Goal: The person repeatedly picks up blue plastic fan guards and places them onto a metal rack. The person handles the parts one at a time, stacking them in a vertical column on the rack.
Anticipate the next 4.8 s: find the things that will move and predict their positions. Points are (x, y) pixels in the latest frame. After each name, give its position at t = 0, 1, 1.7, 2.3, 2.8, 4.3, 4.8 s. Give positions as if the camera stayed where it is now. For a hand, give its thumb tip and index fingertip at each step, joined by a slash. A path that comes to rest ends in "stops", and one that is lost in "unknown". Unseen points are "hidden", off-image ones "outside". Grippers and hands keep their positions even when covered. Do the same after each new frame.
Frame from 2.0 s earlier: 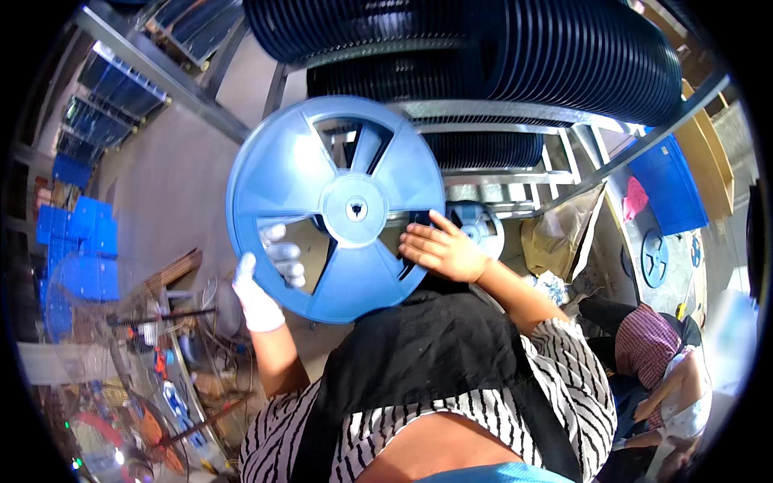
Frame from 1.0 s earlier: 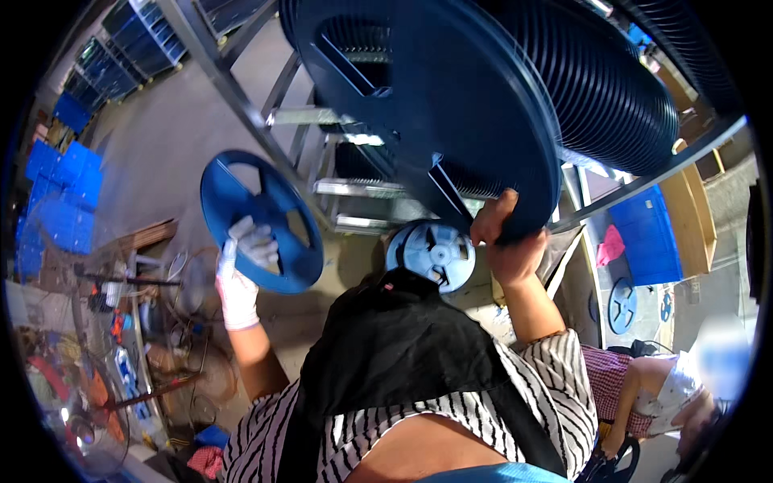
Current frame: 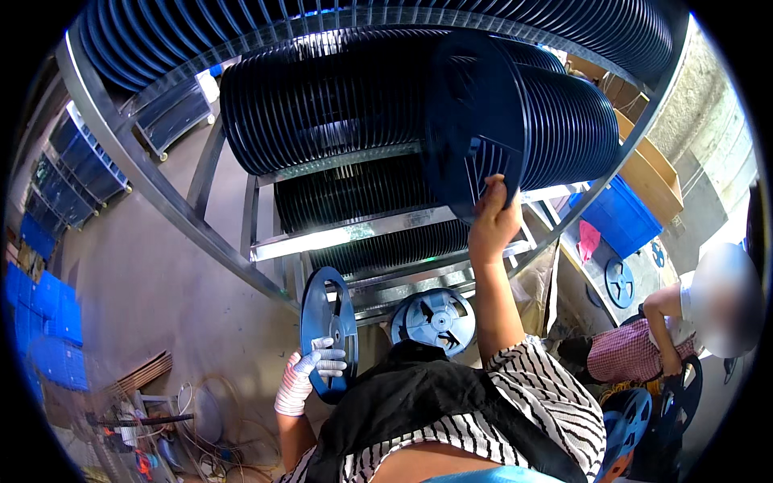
blue plastic fan guard: (471, 123) (468, 159) hidden hidden hidden hidden hidden
blue plastic fan guard: (330, 332) (351, 307) (353, 299) (366, 255) (393, 204) (406, 130) hidden
left hand: (315, 351)/(329, 342) (253, 373)/(270, 358) (245, 365)/(268, 339) (167, 337)/(205, 312) (403, 276)/(347, 221) (417, 159)/(405, 136) (434, 203)/(413, 175)
right hand: (498, 183)/(489, 182) (449, 329)/(452, 263) (458, 338)/(443, 301) (490, 239)/(468, 266) (510, 291)/(457, 286) (532, 363)/(534, 356) (535, 362)/(536, 357)

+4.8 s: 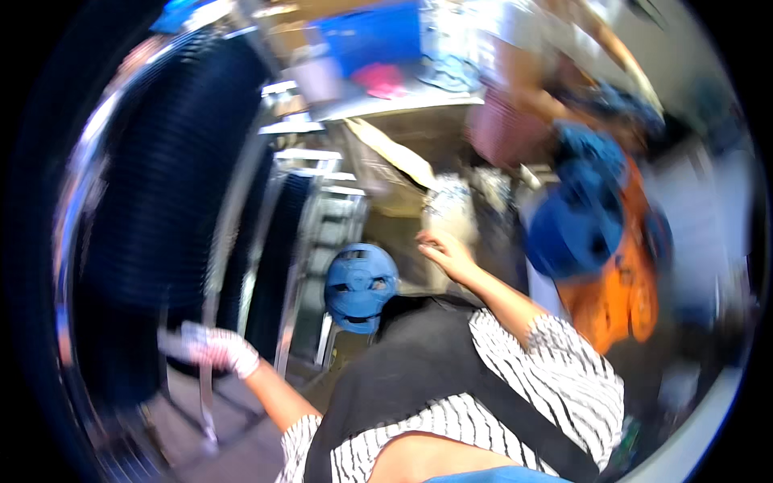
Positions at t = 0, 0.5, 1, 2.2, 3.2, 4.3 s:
blue plastic fan guard: (586, 227) (586, 227) (582, 219) (526, 210) (307, 364) (270, 359)
blue plastic fan guard: hidden hidden (570, 229) (535, 219) (311, 376) (346, 450)
left hand: (188, 317)/(164, 322) (449, 251)/(454, 229) (548, 208)/(529, 191) (488, 220)/(485, 212) (291, 387)/(302, 379) (319, 475)/(325, 459)
right hand: (426, 250)/(425, 243) (545, 284)/(558, 273) (606, 263)/(600, 270) (582, 251)/(592, 236) (360, 406)/(329, 381) (312, 286)/(309, 297)

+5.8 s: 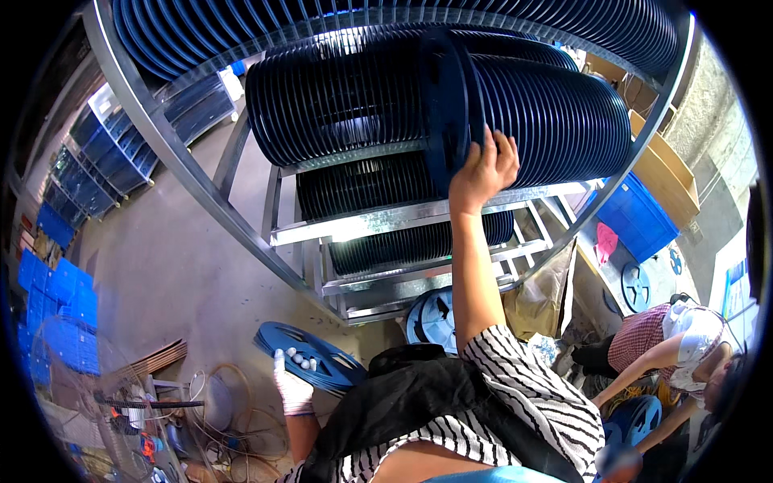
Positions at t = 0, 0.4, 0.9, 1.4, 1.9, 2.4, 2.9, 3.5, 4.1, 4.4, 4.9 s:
blue plastic fan guard: (447, 111) (440, 141) (440, 141) (440, 141) hidden hidden hidden hidden hidden hidden hidden
blue plastic fan guard: (312, 354) (311, 351) (326, 336) (325, 313) (338, 249) (468, 144) (459, 112) (434, 134) stops
blue plastic fan guard: hidden hidden hidden hidden (296, 370) (295, 349) (293, 339) (300, 334) (314, 324) (323, 313) (330, 311)
blue plastic fan guard: (307, 363) (304, 361) (313, 350) (303, 351) (294, 379) (291, 356) (288, 345) (293, 340) (312, 338) (290, 373) (287, 382)
left hand: (278, 349)/(292, 352) (297, 357)/(301, 353) (260, 415)/(264, 386) (261, 392)/(268, 366) (264, 358)/(273, 353) (270, 342)/(279, 340) (273, 333)/(282, 333) (281, 335)/(290, 331) (256, 396)/(262, 381) (273, 389)/(270, 370) (257, 387)/(262, 366)
right hand: (474, 145)/(486, 129) (452, 199)/(465, 175) (412, 373)/(382, 344) (420, 325)/(410, 323) (445, 241)/(425, 250) (527, 225)/(519, 206) (482, 159)/(488, 150) (426, 251)/(425, 231) (407, 352)/(391, 350) (427, 334)/(412, 336) (429, 348)/(413, 345)

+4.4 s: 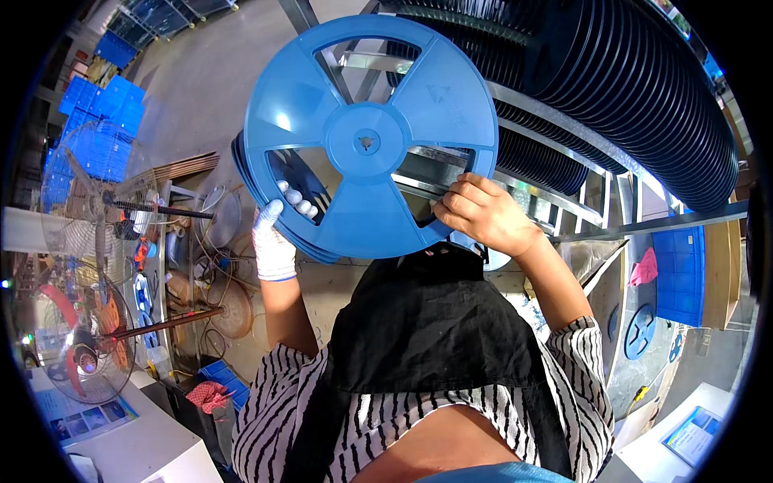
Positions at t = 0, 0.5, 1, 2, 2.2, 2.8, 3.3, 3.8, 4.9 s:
blue plastic fan guard: (366, 142) (378, 140) (461, 102) (584, 41) (584, 36) (576, 34) (552, 41) stops
blue plastic fan guard: hidden hidden (302, 216) (330, 179) (328, 176) (339, 162) (332, 165) (321, 152) (350, 136)
blue plastic fan guard: (302, 193) (294, 202) (297, 222) (324, 182) (321, 178) (331, 163) (326, 165) (315, 155) (281, 181)
left hand: (276, 203)/(283, 183) (260, 196)/(277, 177) (271, 198)/(283, 184) (311, 161)/(323, 155) (310, 158)/(323, 152) (324, 147)/(335, 144) (322, 151)/(333, 148) (268, 153)/(279, 135) (263, 199)/(271, 171)
right hand: (461, 218)/(446, 210) (456, 232)/(442, 219) (606, 166)/(569, 158) (608, 79)/(613, 81) (608, 75)/(614, 75) (594, 56)/(608, 54) (555, 86)/(580, 69) (367, 226)/(361, 185) (443, 229)/(426, 204)

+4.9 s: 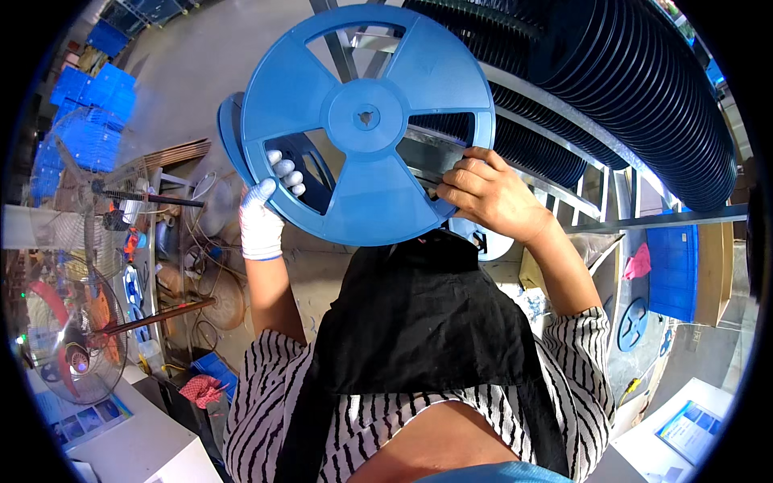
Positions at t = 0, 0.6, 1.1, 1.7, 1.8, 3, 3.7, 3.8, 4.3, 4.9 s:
blue plastic fan guard: (366, 117) (421, 94) (580, 59) (591, 7) (585, 3) (552, 36) hidden hidden hidden hidden
blue plastic fan guard: (287, 163) (294, 185) (300, 185) (316, 157) (316, 155) (314, 134) (383, 142) (405, 113) (419, 86) (471, 19)
left hand: (269, 182)/(276, 152) (264, 171)/(282, 164) (283, 167)/(296, 164) (306, 142)/(318, 143) (307, 138)/(319, 140) (219, 235)/(225, 221) (208, 159)/(276, 129) (202, 162)/(261, 131) (365, 150)/(337, 102) (480, 62)/(486, 38)
right hand: (460, 217)/(445, 190) (531, 138)/(516, 138) (632, 182)/(622, 168) (607, 75)/(605, 71) (594, 62)/(603, 59) (410, 210)/(388, 177) (493, 216)/(482, 174) (548, 147)/(512, 152) (533, 138)/(511, 141) (574, 197)/(559, 163)

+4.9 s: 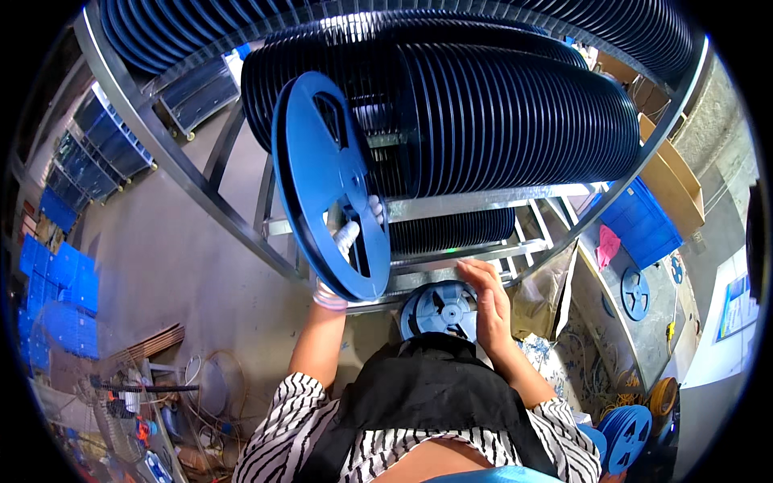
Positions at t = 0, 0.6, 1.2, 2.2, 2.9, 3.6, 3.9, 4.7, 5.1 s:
blue plastic fan guard: (338, 185) (380, 112) (414, 112) hidden hidden hidden hidden hidden hidden
stack of blue plastic fan guards: hidden (570, 463) (570, 463) (570, 463) (562, 459) (566, 458) (577, 453) (510, 383) (472, 360)
left hand: (360, 224)/(358, 192) (394, 144)/(393, 120) (410, 145)/(401, 112) (455, 318)/(459, 284) (565, 437)/(570, 404) (566, 431)/(575, 422) (576, 427)/(583, 410) (500, 397)/(503, 384) (448, 364)/(469, 357)
right hand: (485, 293)/(463, 267) (500, 305)/(491, 298) (498, 319)/(492, 312) (481, 428)/(479, 428) outside outside outside (540, 427)/(555, 422) (497, 406)/(524, 392)

